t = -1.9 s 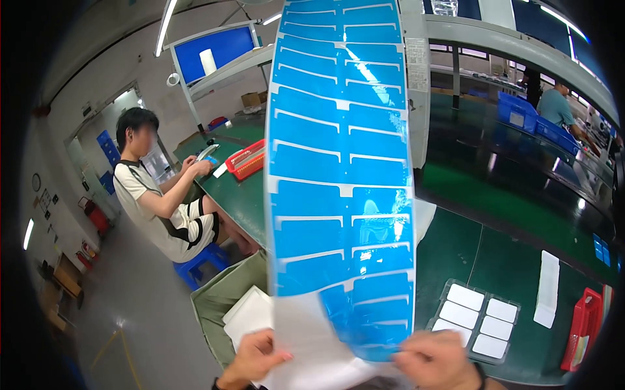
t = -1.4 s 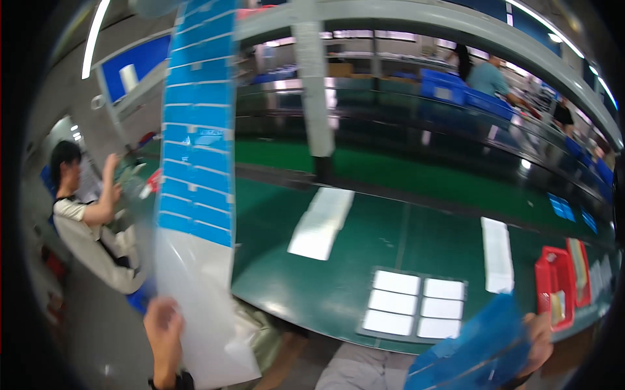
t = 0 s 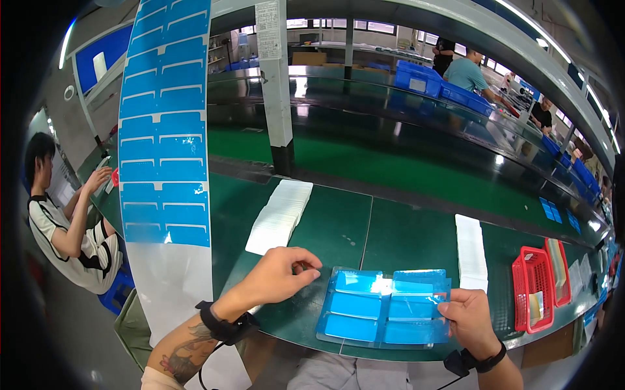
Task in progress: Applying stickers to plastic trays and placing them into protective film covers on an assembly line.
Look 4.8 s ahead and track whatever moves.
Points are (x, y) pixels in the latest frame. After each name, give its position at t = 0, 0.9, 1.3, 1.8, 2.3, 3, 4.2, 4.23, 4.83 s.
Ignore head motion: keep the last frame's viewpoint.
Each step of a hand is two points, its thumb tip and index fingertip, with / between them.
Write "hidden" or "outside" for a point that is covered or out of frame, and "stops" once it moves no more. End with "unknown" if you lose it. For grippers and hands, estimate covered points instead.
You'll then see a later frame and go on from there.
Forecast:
blue protective film sheet: (386, 308) (385, 308) (383, 311) (371, 313) (372, 314) (374, 311) (379, 311) (380, 310) (384, 308)
left hand: (315, 274)/(316, 269) (328, 287)/(329, 282) (319, 333)/(320, 328) (314, 331)/(314, 328) (312, 330)/(314, 325) (362, 321)/(367, 309) (328, 345)/(324, 297) (328, 345)/(324, 296) (350, 309)/(352, 280)
right hand: (440, 305)/(433, 304) (440, 305)/(435, 296) (440, 309)/(437, 299) (441, 300)/(440, 296) (442, 323)/(440, 326) (404, 333)/(398, 318) (430, 310)/(440, 324) (430, 309)/(441, 323) (433, 300)/(444, 315)

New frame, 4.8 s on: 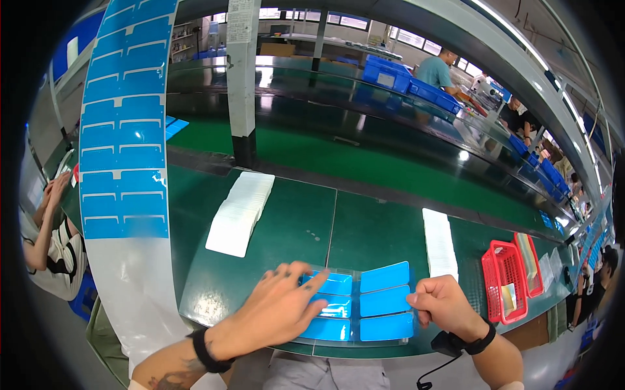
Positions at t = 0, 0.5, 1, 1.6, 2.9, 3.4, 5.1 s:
long white backing strip with blue films: (123, 174) (123, 174) (123, 174) (123, 174) (123, 174) (137, 163) (164, 160)
blue protective film sheet: (355, 305) (356, 307) (354, 301) (442, 266) (335, 153) stops
left hand: (321, 308)/(321, 277) (329, 272)/(327, 270) (322, 264)/(320, 263) (261, 327)/(264, 308) (155, 373)/(122, 352) outside (198, 354)/(181, 334)
right hand: (407, 297)/(419, 311) (403, 297)/(412, 310) (414, 294)/(424, 307) (493, 218)/(499, 240) outside outside/(325, 389) unknown

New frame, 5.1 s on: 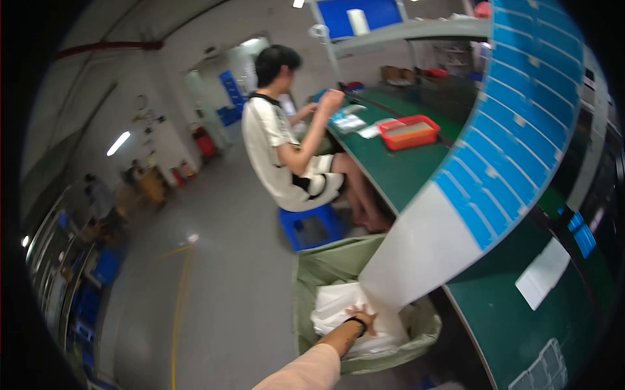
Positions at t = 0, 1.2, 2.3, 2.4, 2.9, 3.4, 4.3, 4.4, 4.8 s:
long white backing strip with blue films: (493, 180) (611, 175) stops
left hand: (372, 337)/(373, 313) (504, 320)/(513, 308) unknown

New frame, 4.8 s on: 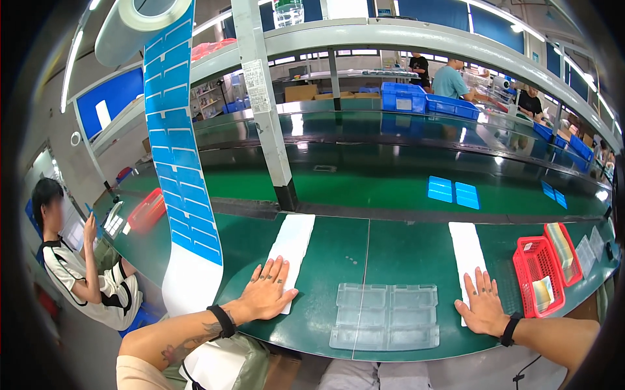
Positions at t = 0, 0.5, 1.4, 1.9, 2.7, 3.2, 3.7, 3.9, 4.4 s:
white rounded card: hidden hidden hidden hidden hidden hidden (274, 310) (275, 310) (293, 310)
white rounded card: hidden hidden hidden hidden hidden hidden (484, 321) (487, 326) (467, 321)
left hand: (294, 291)/(283, 263) (303, 248)/(294, 227) (301, 267)/(294, 243) (254, 300)/(256, 271) (251, 299)/(255, 272) (267, 312)/(272, 289) (268, 312)/(267, 299) (269, 313)/(266, 306) (287, 300)/(304, 304)
right hand: (459, 305)/(471, 277) (450, 260)/(461, 240) (455, 279)/(466, 255) (475, 328)/(476, 307) (482, 323)/(482, 308) (490, 324)/(490, 309) (493, 323)/(499, 315) (496, 327)/(501, 322) (470, 315)/(458, 324)

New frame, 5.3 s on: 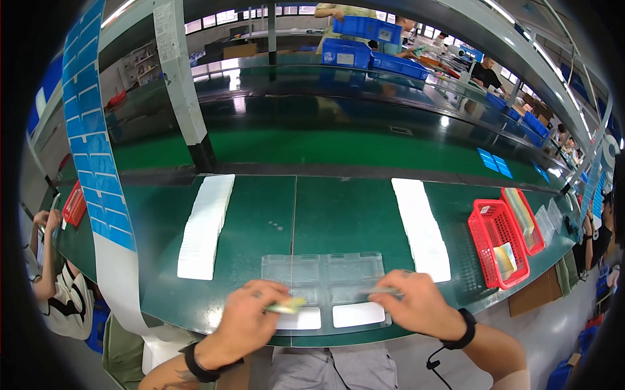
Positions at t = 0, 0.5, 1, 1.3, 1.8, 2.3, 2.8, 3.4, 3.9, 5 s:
long white backing strip with blue films: (96, 171) (96, 171) (96, 171) (96, 171) (96, 171) (96, 171) (96, 171) (96, 171) (96, 171) (96, 188)
blue protective film sheet: (111, 222) (111, 222) (111, 222) (111, 222) (111, 222) (111, 222) (111, 222) (111, 222) (111, 222) (164, 356)
white rounded card: (285, 306) (301, 281) (293, 260) (299, 271) stops
white rounded card: (384, 292) (355, 281) (361, 259) (352, 270) stops
left hand: (279, 309)/(290, 304) (302, 285)/(300, 282) (287, 262)/(295, 251) (298, 271)/(304, 252) (304, 313)/(302, 277) (313, 342)/(311, 301) (311, 347)/(307, 307) (317, 371)/(310, 332) (291, 360)/(292, 326) outside/(185, 381)
right hand: (380, 298)/(377, 293) (352, 284)/(358, 280) (364, 257)/(357, 246) (353, 273)/(354, 256) (347, 309)/(356, 275) (352, 339)/(356, 295) (358, 339)/(359, 298) (354, 364)/(357, 327) (392, 359)/(385, 326) outside

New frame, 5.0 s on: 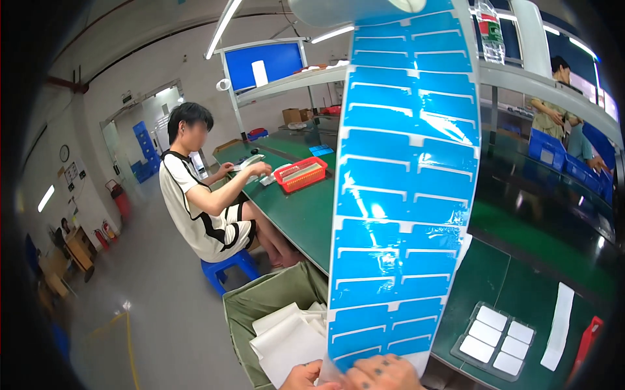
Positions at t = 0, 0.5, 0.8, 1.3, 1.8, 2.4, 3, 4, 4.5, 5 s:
long white backing strip with blue films: (405, 195) (370, 201) (308, 171) stops
blue protective film sheet: (383, 336) (529, 366) outside (461, 387) (490, 344) (498, 347) (501, 347) (495, 348) (490, 350) (497, 345)
left hand: (340, 384)/(345, 363) (285, 311)/(282, 293) (384, 389)/(399, 385) outside (459, 281)/(468, 290) (471, 316)/(472, 313) (466, 329)/(466, 326) (449, 350)/(452, 347) stops

